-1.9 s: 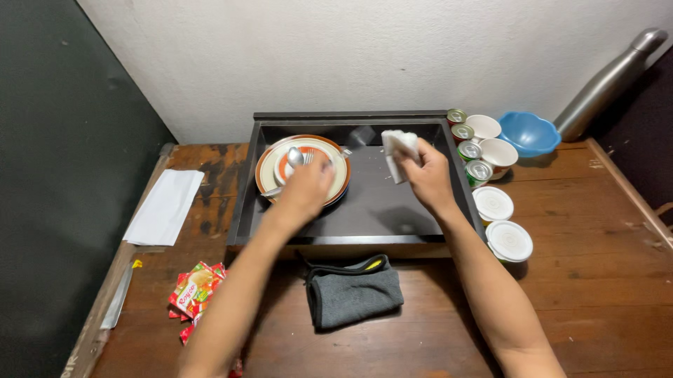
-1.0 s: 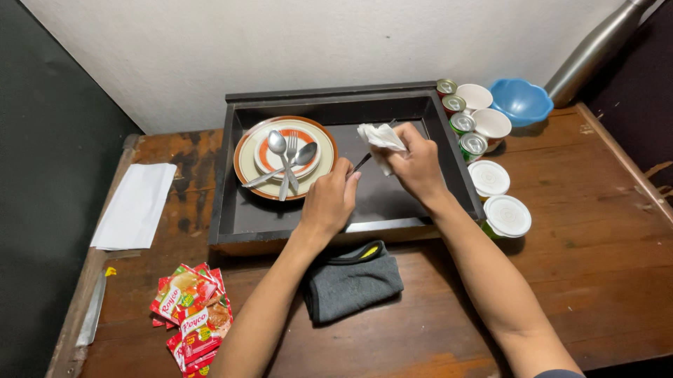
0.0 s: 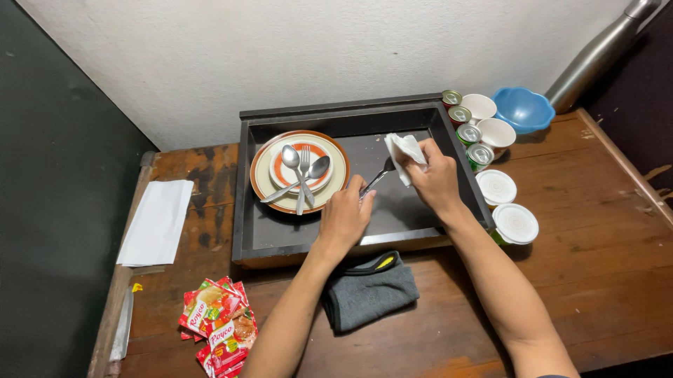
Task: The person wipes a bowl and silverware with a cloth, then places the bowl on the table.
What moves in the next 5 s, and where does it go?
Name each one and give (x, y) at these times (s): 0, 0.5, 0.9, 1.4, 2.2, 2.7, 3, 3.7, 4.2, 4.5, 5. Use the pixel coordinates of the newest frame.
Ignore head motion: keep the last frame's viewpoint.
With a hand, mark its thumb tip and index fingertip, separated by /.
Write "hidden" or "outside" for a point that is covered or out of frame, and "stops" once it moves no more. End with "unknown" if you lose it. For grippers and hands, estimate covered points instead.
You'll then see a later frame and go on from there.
white paper napkin: (403, 153) (403, 158) (420, 147) (435, 136) (405, 155) (413, 155) (432, 146) (433, 146) (416, 155) (403, 170) (404, 168)
metal fork: (373, 182) (382, 183) (382, 182) (379, 173) (387, 179) (386, 181) (398, 172) (400, 171) (396, 167) (411, 163) (411, 159)
left hand: (373, 192)/(363, 189) (379, 193)/(369, 195) (377, 195)/(366, 197) (366, 181)/(366, 187) (378, 193)/(386, 208) (378, 193)/(387, 213) (374, 193)/(381, 199) (373, 194)/(378, 203) (375, 192)/(377, 192) stops
right hand: (406, 158)/(412, 153) (411, 162)/(412, 154) (411, 151)/(418, 152) (437, 141)/(437, 134) (407, 156)/(412, 153) (404, 156)/(405, 156) (426, 143)/(416, 153) (429, 144)/(423, 144) (410, 156)/(404, 158) (400, 168)/(397, 168) (396, 169)/(393, 169)

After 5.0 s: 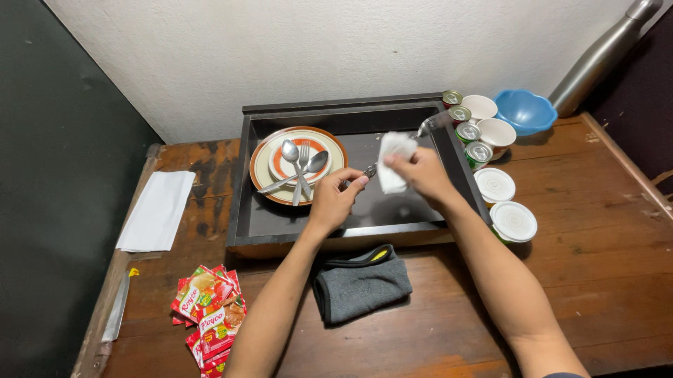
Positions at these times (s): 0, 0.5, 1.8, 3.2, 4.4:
white paper napkin: (395, 160) (424, 139) (386, 174) (420, 140) (401, 157)
metal fork: (402, 150) (400, 149) (398, 160) (392, 159) (386, 167)
right hand: (388, 160)/(385, 161) (413, 140)/(407, 143) (383, 170)/(383, 173) (412, 141)/(405, 142) (399, 152)/(395, 152)

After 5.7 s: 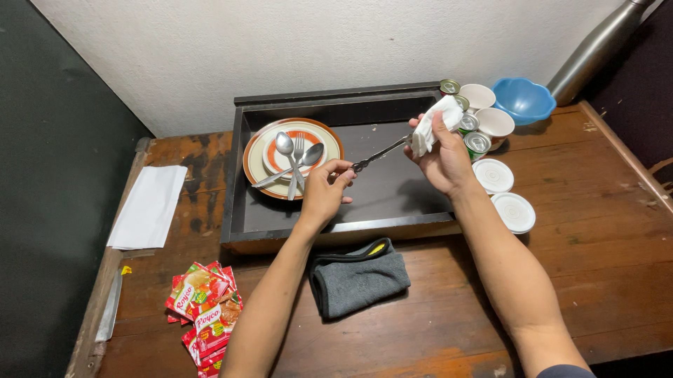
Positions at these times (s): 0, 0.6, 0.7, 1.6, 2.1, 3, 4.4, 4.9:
white paper napkin: (435, 122) (398, 146) (381, 164) (414, 133) (429, 125) (417, 133) (431, 127) (395, 152)
right hand: (441, 114)/(422, 117) (389, 152)/(385, 150) (378, 164)/(376, 159) (415, 129)/(406, 126) (427, 121)/(418, 122) (414, 130)/(408, 133) (436, 117)/(422, 123) (391, 151)/(388, 145)

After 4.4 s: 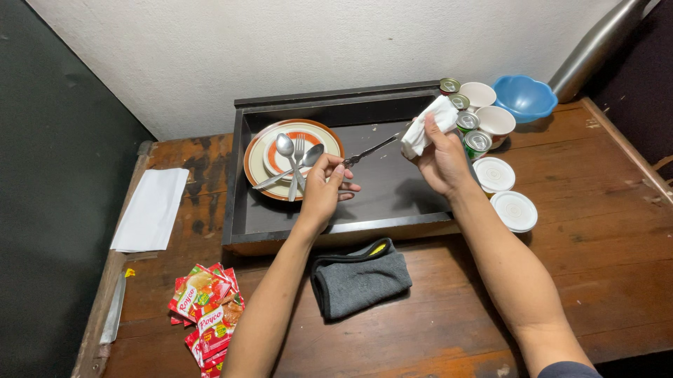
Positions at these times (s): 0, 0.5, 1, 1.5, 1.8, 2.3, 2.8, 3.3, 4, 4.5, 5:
white paper napkin: (428, 124) (392, 151) (383, 165) (409, 139) (415, 135) (411, 131) (378, 163) (359, 189) (434, 143) (572, 135) (550, 118)
metal fork: (388, 142) (397, 143) (399, 143) (386, 147) (387, 147) (390, 146) (393, 137) (348, 173) (393, 118) (556, 113) (535, 116)
left hand: (341, 167)/(346, 166) (357, 175)/(360, 175) (355, 174)/(357, 163) (349, 171)/(352, 162) (348, 170)/(352, 162) (357, 172)/(360, 162) (367, 181)/(364, 170) (350, 167)/(352, 165) (357, 170)/(363, 159) (436, 177)/(446, 168) (498, 172)/(504, 154)
right hand: (433, 115)/(419, 120) (388, 149)/(386, 144) (377, 169)/(373, 164) (407, 136)/(405, 134) (414, 128)/(410, 129) (409, 128)/(405, 130) (371, 164)/(368, 164) (365, 198)/(360, 188) (435, 151)/(427, 142) (567, 131)/(569, 129) (547, 116)/(543, 121)

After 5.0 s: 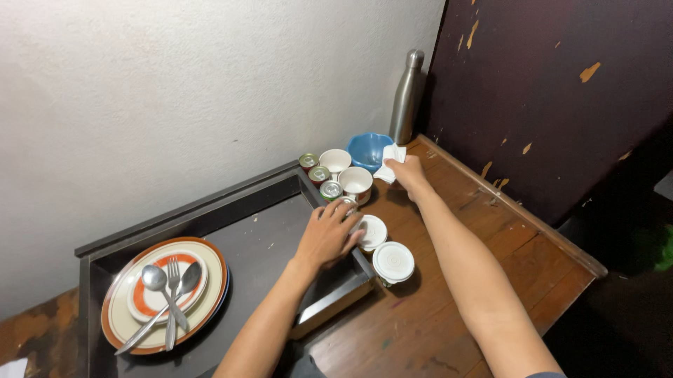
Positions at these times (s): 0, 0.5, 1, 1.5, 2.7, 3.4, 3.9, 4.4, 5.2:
white paper napkin: (390, 162) (395, 163) (334, 173) (216, 288) (215, 293) (268, 200) (237, 235) (243, 219) (255, 211)
metal fork: (382, 161) (366, 157) stops
metal spoon: (166, 296) (166, 296) (166, 296) (166, 296) (149, 296) (183, 229) (225, 249) (230, 246) (237, 248)
left hand: (362, 232)/(361, 213) (361, 226)/(360, 210) (300, 242)/(299, 234) (123, 319)/(136, 314) (129, 331)/(127, 331) (170, 277)/(175, 270) (209, 269)/(206, 275) (216, 270)/(216, 277) (219, 273)/(223, 279)
right hand: (388, 161)/(387, 165) (390, 157)/(390, 159) (328, 169)/(328, 164) (219, 289)/(213, 284) (225, 295)/(214, 290) (261, 205)/(257, 196) (247, 236)/(243, 231) (251, 217)/(248, 211) (256, 213)/(261, 213)

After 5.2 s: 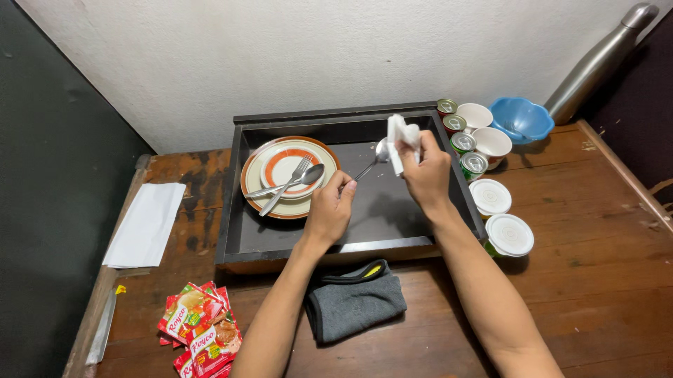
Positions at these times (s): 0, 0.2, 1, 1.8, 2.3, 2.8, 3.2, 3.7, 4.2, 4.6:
white paper napkin: (401, 140) (377, 155) (376, 156) (388, 150) (392, 146) (382, 154) (389, 150) (374, 159) (403, 140) (360, 168)
metal spoon: (367, 170) (362, 170) (361, 173) (365, 174) (365, 173) (365, 176) (365, 175) (362, 179) (367, 175) (350, 181)
right hand: (401, 141)/(405, 144) (388, 155)/(388, 149) (388, 159)/(386, 151) (391, 151)/(394, 149) (394, 149)/(398, 145) (392, 157)/(392, 152) (393, 150)/(396, 147) (383, 163)/(385, 152) (407, 146)/(409, 142) (375, 169)/(360, 154)

